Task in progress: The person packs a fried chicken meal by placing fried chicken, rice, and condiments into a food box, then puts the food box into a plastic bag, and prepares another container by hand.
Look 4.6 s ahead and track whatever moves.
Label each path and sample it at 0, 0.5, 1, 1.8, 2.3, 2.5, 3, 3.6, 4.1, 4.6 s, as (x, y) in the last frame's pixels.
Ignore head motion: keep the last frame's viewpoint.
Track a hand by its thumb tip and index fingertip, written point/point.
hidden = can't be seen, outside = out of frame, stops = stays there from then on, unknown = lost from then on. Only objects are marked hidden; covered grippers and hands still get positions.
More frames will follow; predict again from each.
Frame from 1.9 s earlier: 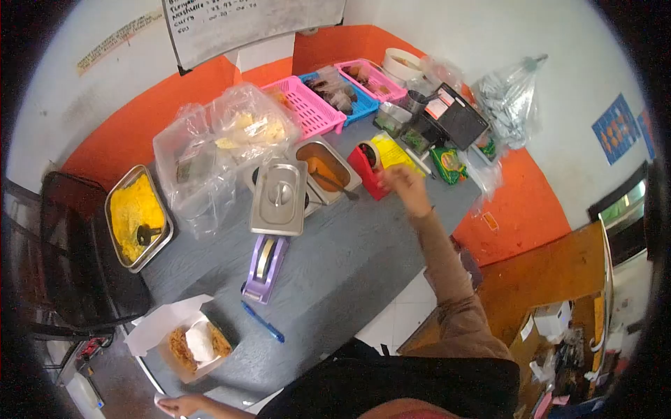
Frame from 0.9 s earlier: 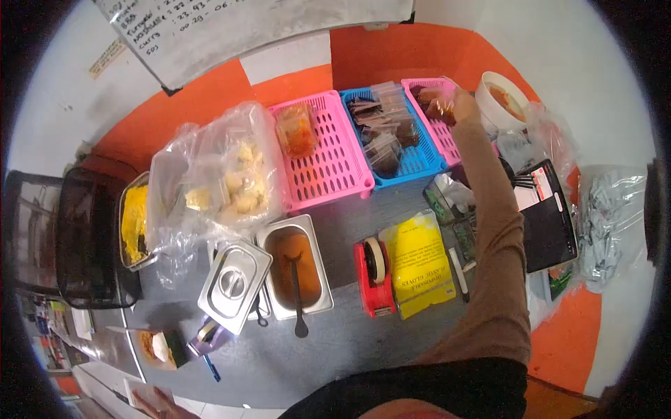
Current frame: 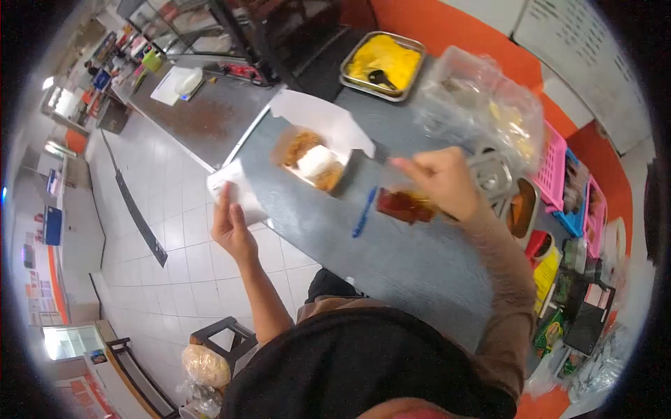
white paper receipt: (237, 193) (199, 150) (204, 110) (289, 78) (253, 94) (232, 114) (231, 151) (375, 243) (351, 206) (353, 205)
packet of red-brown sauce: (406, 203) (332, 152) hidden hidden (337, 149) stops
clear packet of green condiment: hidden hidden hidden hidden (459, 100) (463, 93) (314, 136) (312, 129) stops
blue pen: (365, 212) (365, 212) (365, 212) (365, 212) (365, 212) (365, 212) (365, 212) (330, 216) (299, 219) (321, 234)
left hand: (235, 200)/(227, 184) (200, 158)/(199, 138) (169, 135)/(222, 100) (299, 124)/(281, 69) (268, 118)/(241, 87) (243, 129)/(219, 107) (239, 171)/(222, 145) (371, 214)/(374, 194) (302, 216)/(313, 214) (343, 214)/(339, 211)
right hand: (400, 162)/(428, 177) (320, 137)/(334, 139) (288, 124)/(303, 120) (434, 85)/(429, 82) (462, 90)/(465, 86) (465, 72)/(469, 70) (310, 121)/(313, 111) (377, 255)/(388, 244) (349, 228)/(358, 207) (344, 233)/(359, 209)

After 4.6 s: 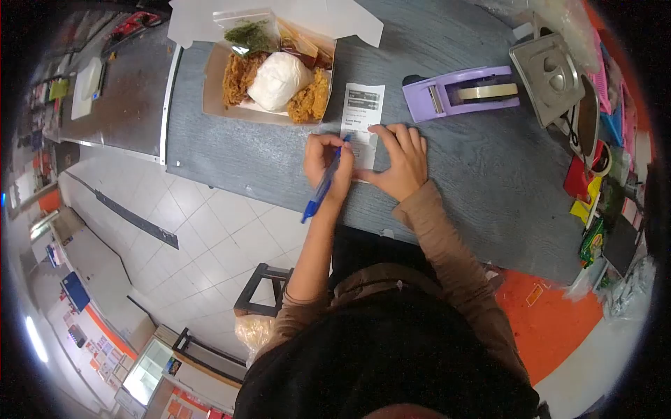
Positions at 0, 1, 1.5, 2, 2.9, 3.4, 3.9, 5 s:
red cardboard food box: (270, 79) (270, 79) (270, 79) (270, 79) (270, 79) (270, 79) (285, 70) (282, 72)
blue pen: (326, 179) (311, 189) (324, 192) (317, 204) (264, 183) (335, 147) stops
left hand: (350, 145)/(343, 143) (333, 156)/(328, 160) (340, 161)/(335, 165) (333, 170)/(330, 175) (286, 152)/(281, 149) (299, 115)/(317, 94) (180, 33)/(168, 22) (198, 76)/(201, 56)
right hand: (361, 172)/(374, 131) (360, 174)/(375, 130) (359, 177)/(374, 129) (358, 181)/(374, 129) (356, 189)/(375, 131) (352, 184)/(376, 123) (337, 66)/(387, 10) (320, 77)/(313, 47)

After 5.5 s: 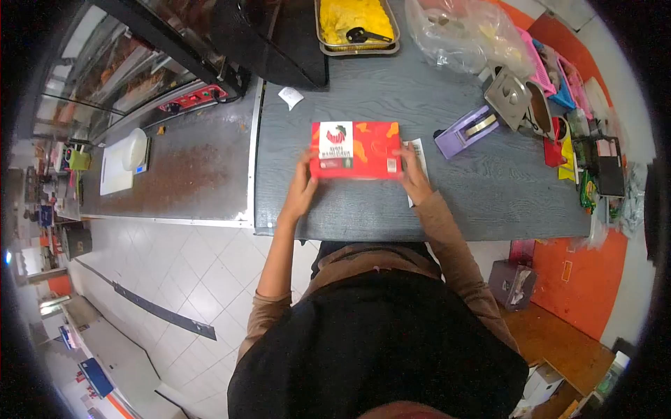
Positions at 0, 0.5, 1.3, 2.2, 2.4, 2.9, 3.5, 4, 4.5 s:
white paper receipt: (417, 157) (417, 157) (417, 157) (417, 157) (417, 157) (455, 192) (456, 194) (379, 150) (379, 150)
left hand: (318, 172)/(311, 151) (321, 169)/(326, 142) (461, 135)/(459, 128) (348, 173)/(346, 160) (350, 177)/(348, 162) (469, 137)/(465, 132) (429, 163)/(427, 166) (371, 141)/(365, 110) (357, 174)/(380, 135)
right hand: (398, 165)/(398, 143) (383, 173)/(377, 140) (364, 176)/(360, 155) (368, 174)/(360, 158) (380, 176)/(375, 158) (466, 205)/(462, 193) (472, 201)/(467, 179) (397, 167)/(383, 149) (391, 176)/(398, 149)

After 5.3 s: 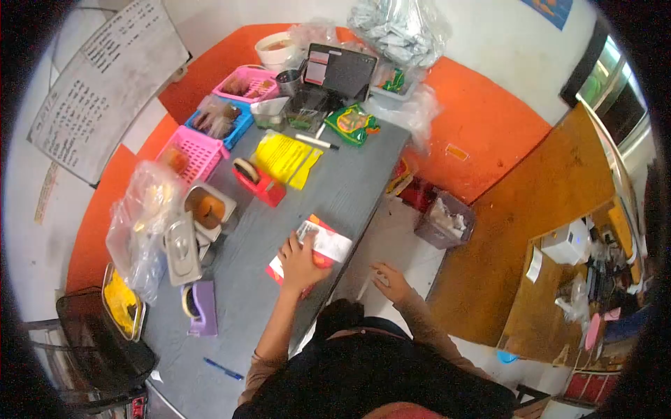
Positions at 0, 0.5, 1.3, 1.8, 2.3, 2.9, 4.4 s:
red cardboard food box: (308, 255) (315, 174) (314, 180) stops
clear plastic carrier bag: hidden (414, 111) (421, 124) (426, 105) (469, 70) (429, 104) (425, 114)
left hand: (327, 270)/(313, 233) (338, 186)/(318, 152) (326, 80)/(318, 80) (318, 83)/(310, 85) (319, 85)/(311, 85) (320, 83)/(311, 83) (375, 147)/(398, 141)
right hand: (372, 279)/(370, 265) (412, 131)/(410, 127) (424, 118)/(420, 115) (428, 97)/(427, 97) (472, 45)/(467, 45) (461, 76)/(453, 78) (439, 89)/(421, 89)

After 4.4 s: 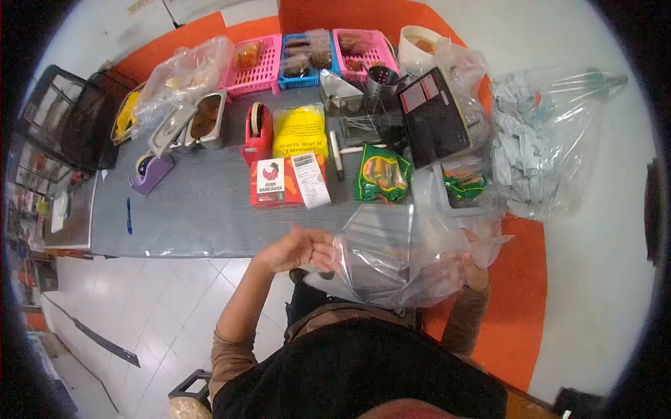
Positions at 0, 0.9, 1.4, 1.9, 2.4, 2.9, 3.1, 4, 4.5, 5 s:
clear plastic carrier bag: (404, 257) (285, 243) (328, 273) (314, 242) (282, 244) (296, 234) (306, 243) (288, 241) (296, 238) (304, 236)
clear packet with white napkin: hidden hidden hidden hidden hidden hidden hidden (272, 186) (304, 236) (314, 234)
left hand: (288, 225)/(342, 243) (273, 251)/(255, 252) (292, 279)/(291, 291) (274, 251)/(264, 220) (220, 242)/(234, 227) (274, 258)/(285, 245) (276, 265)/(286, 243) (291, 236)/(297, 213) (297, 189)/(309, 162) (298, 189)/(315, 136)
right hand: (464, 252)/(458, 227) (306, 249)/(306, 250) (375, 242)/(385, 249) (324, 218)/(356, 208) (320, 261)/(322, 240) (336, 233)/(323, 215) (343, 105)/(344, 98) (283, 190)/(279, 182) (310, 258)/(298, 242) (352, 226)/(353, 218)

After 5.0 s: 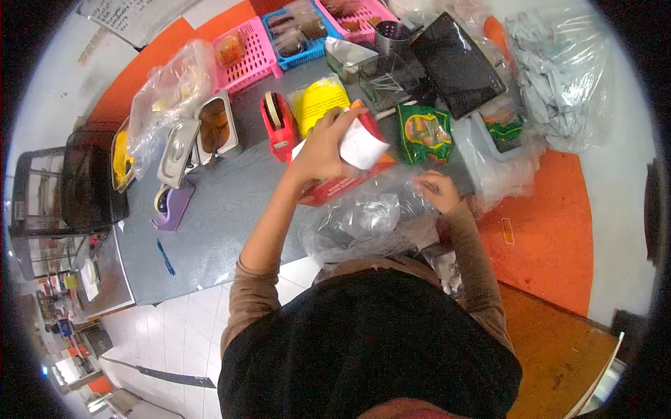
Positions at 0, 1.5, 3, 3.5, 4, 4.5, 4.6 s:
red cardboard food box: (340, 157) (339, 192) (340, 191) (359, 176) (343, 180) stops
clear plastic carrier bag: (369, 218) (370, 203) (354, 171) (319, 173) (368, 182) (364, 194) (357, 195)
left hand: (362, 175)/(364, 113) (384, 191)/(356, 154) (349, 199)/(318, 156) (324, 175)/(327, 173) (347, 185)/(342, 166) (339, 182)/(330, 176) (339, 183)/(332, 178)
right hand: (416, 194)/(413, 186) (410, 226)/(401, 211) (344, 151)/(333, 144) (374, 193)/(352, 200) (395, 164)/(385, 169) (388, 83)/(387, 81) (390, 81)/(390, 81)

